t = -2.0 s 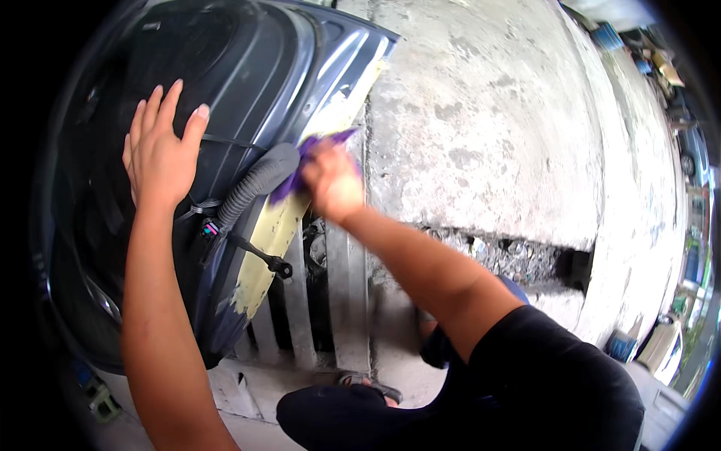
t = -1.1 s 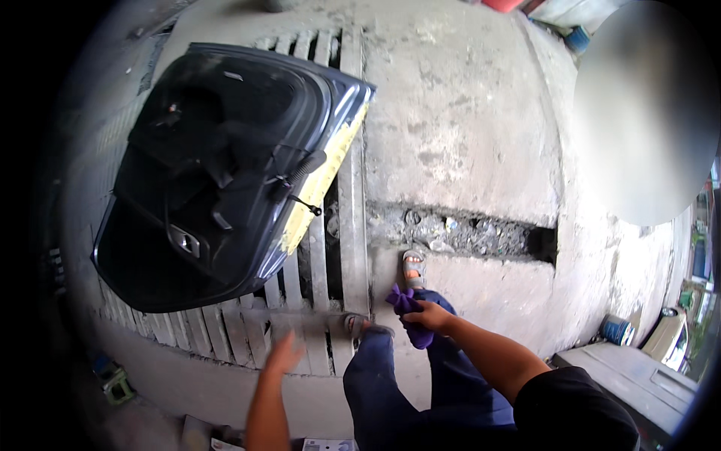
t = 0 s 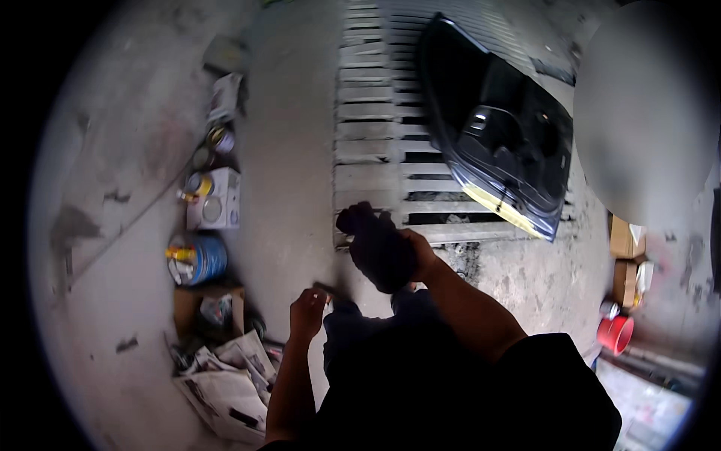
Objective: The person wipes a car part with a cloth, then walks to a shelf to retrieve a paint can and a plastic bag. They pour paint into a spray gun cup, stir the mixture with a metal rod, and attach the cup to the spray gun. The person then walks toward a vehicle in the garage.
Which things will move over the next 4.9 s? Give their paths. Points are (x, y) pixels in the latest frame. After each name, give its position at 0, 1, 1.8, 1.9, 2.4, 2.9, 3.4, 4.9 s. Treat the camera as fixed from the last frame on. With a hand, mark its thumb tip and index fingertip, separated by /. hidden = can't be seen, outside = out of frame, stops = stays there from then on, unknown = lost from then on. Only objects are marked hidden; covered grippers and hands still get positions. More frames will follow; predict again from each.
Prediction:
purple cloth: (377, 248) (244, 335) (184, 298) (184, 298) hidden hidden hidden hidden
left hand: (321, 296)/(319, 295) (226, 333)/(226, 330) (206, 322)/(206, 322) (221, 311)/(225, 314) (200, 233)/(204, 235) (204, 139)/(202, 141) (234, 41)/(236, 44) outside
right hand: (396, 233)/(367, 241) (253, 255)/(260, 257) (281, 232)/(289, 230) (284, 219)/(291, 218) (307, 144)/(311, 147) (339, 143)/(339, 144) (327, 68)/(327, 74) outside

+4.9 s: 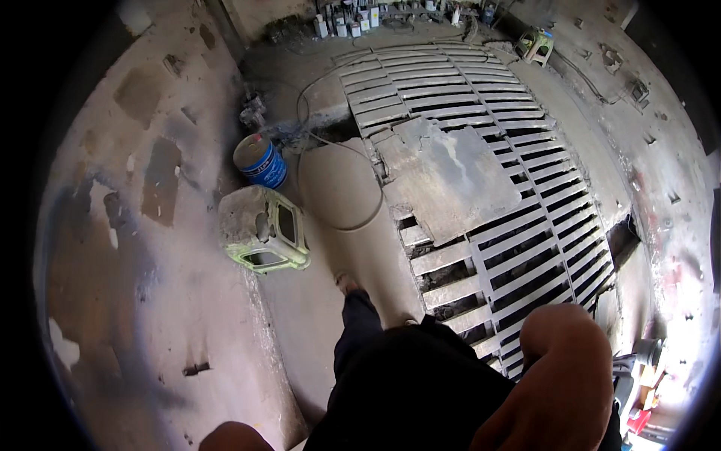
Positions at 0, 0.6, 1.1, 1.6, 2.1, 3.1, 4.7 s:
left hand: outside (172, 73)/(177, 75) (243, 2)/(252, 5) (298, 36)/(294, 38) (316, 25)/(312, 27) (320, 7)/(319, 8) outside
right hand: outside (310, 11)/(308, 28) (315, 7)/(308, 11) (369, 75)/(372, 78) (385, 55)/(388, 57) (384, 26)/(385, 28) (411, 5)/(413, 5)

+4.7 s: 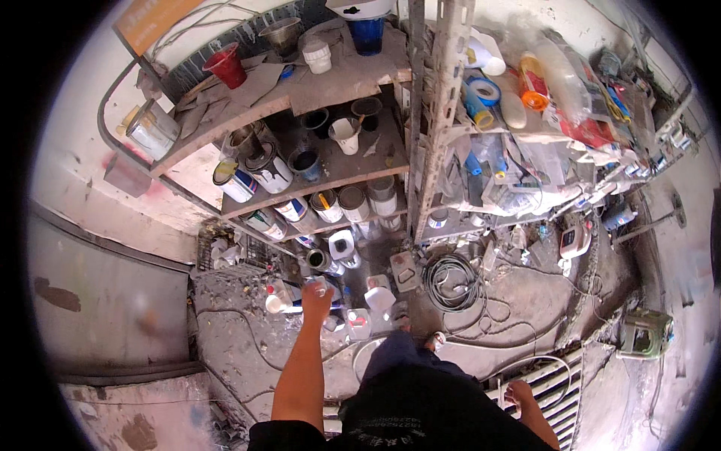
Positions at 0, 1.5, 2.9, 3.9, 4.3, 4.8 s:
stained plastic cup of dark paint: (305, 163) (284, 179) (293, 174) (307, 162) stops
plastic bag of stacked clear cups: (560, 79) (560, 79) (560, 79) (560, 79) (560, 79) (563, 65)
left hand: (336, 288)/(323, 281) (307, 190)/(282, 178) (307, 182)/(289, 177) (344, 251)/(334, 240) (361, 310)/(357, 312) (382, 315)/(381, 318)
right hand: (506, 390)/(508, 391) (513, 350)/(511, 352) (510, 376)/(509, 374) (525, 313)/(526, 314) (585, 117)/(599, 108) (572, 100)/(593, 94)

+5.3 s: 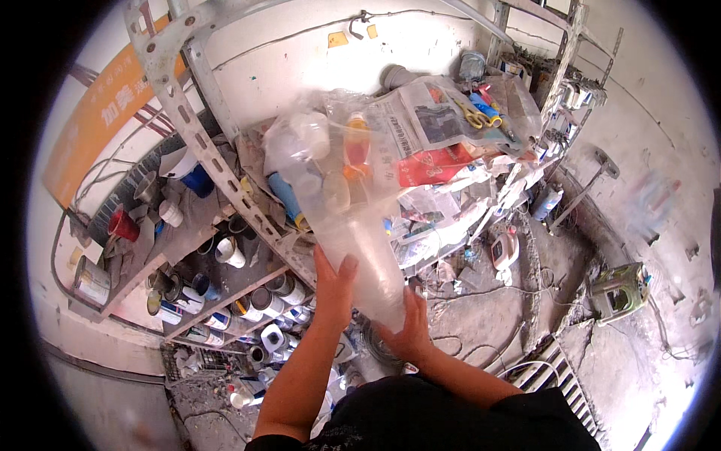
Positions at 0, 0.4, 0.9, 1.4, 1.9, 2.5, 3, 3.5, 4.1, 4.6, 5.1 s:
stained plastic cup of dark paint: (206, 286) (206, 286) (206, 286) (206, 286) (206, 286) (206, 286) (206, 286) (207, 286) (204, 278) (196, 317) (216, 326)
plastic bag of stacked clear cups: (355, 239) (359, 271) (354, 299) (374, 300) (390, 95) (381, 116) stops
clear plastic mixing cup: hidden hidden hidden (435, 293) (513, 353) (389, 348) (269, 404) (258, 423) (252, 421) (222, 374) (248, 342)
left hand: (355, 262)/(331, 239) (361, 290)/(339, 258) (354, 326)/(333, 278) (368, 325)/(357, 284) (381, 65)/(368, 86) (399, 368)/(384, 339) (285, 410)/(263, 402) (270, 425)/(254, 418) (262, 425)/(247, 417) (240, 385)/(217, 368) (264, 356)/(236, 327)
right hand: (379, 323)/(407, 286) (394, 309)/(399, 279) (376, 325)/(375, 315) (478, 288)/(472, 286) (545, 334)/(540, 336) (395, 348)/(394, 340) (240, 322)/(241, 299) (214, 301)/(228, 275) (210, 292)/(218, 263) (219, 334)/(220, 298) (264, 334)/(236, 297)

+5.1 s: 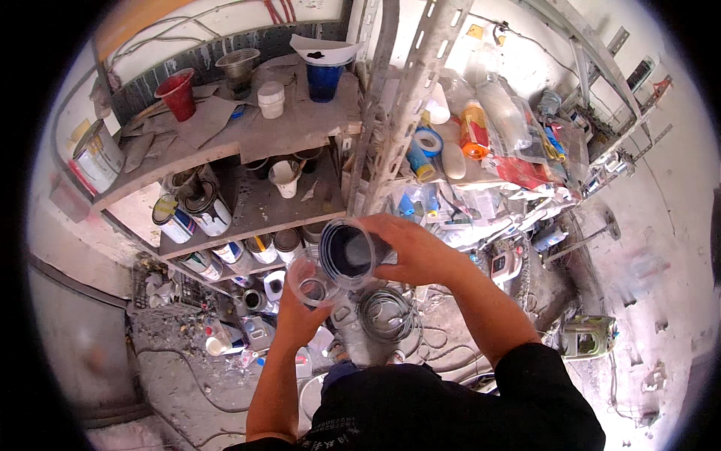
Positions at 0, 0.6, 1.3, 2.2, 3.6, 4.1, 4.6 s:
stained plastic cup of dark paint: (351, 249) (370, 258) (361, 256) (365, 242) (266, 207) (254, 204) (254, 202)
clear plastic mixing cup: (314, 281) (346, 278) (342, 278) (341, 264) (208, 300) (185, 316) (229, 361)
left hand: (333, 301)/(302, 260) (362, 301)/(337, 253) (367, 296)/(334, 246) (350, 296)/(311, 241) (243, 311)/(202, 298) (225, 323)/(191, 313) (246, 366)/(218, 365)
right hand: (375, 274)/(357, 222) (401, 272)/(370, 230) (397, 266)/(362, 226) (390, 262)/(366, 213) (274, 224)/(281, 196) (264, 224)/(274, 201) (376, 338)/(375, 322)

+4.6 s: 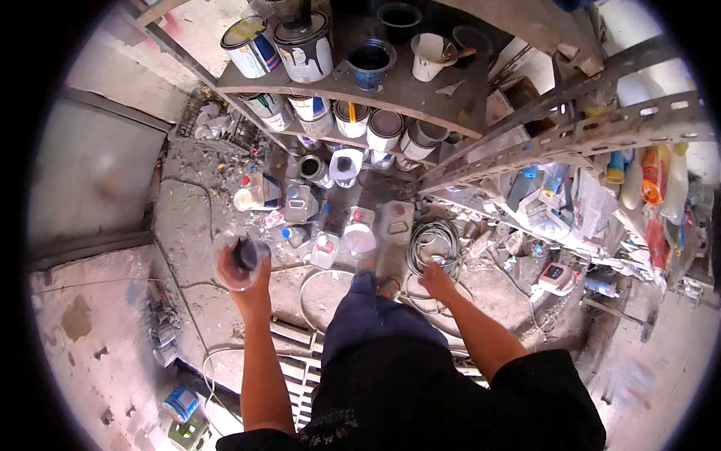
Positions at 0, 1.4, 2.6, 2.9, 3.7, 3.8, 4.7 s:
clear plastic mixing cup: (243, 262) (290, 216) stops
cream-white plastic cup: (243, 200) (243, 200) (241, 194) (180, 143) hidden hidden hidden
left hand: (265, 261)/(230, 247) (296, 229)/(288, 211) (247, 201)/(240, 192) (187, 158)/(185, 152) (241, 188)/(248, 183) (243, 187)/(248, 182) (243, 186)/(245, 176)
right hand: (418, 279)/(427, 261) (278, 334)/(281, 330) (277, 325)/(280, 323) (274, 316)/(277, 315) (246, 203)/(260, 188) stops

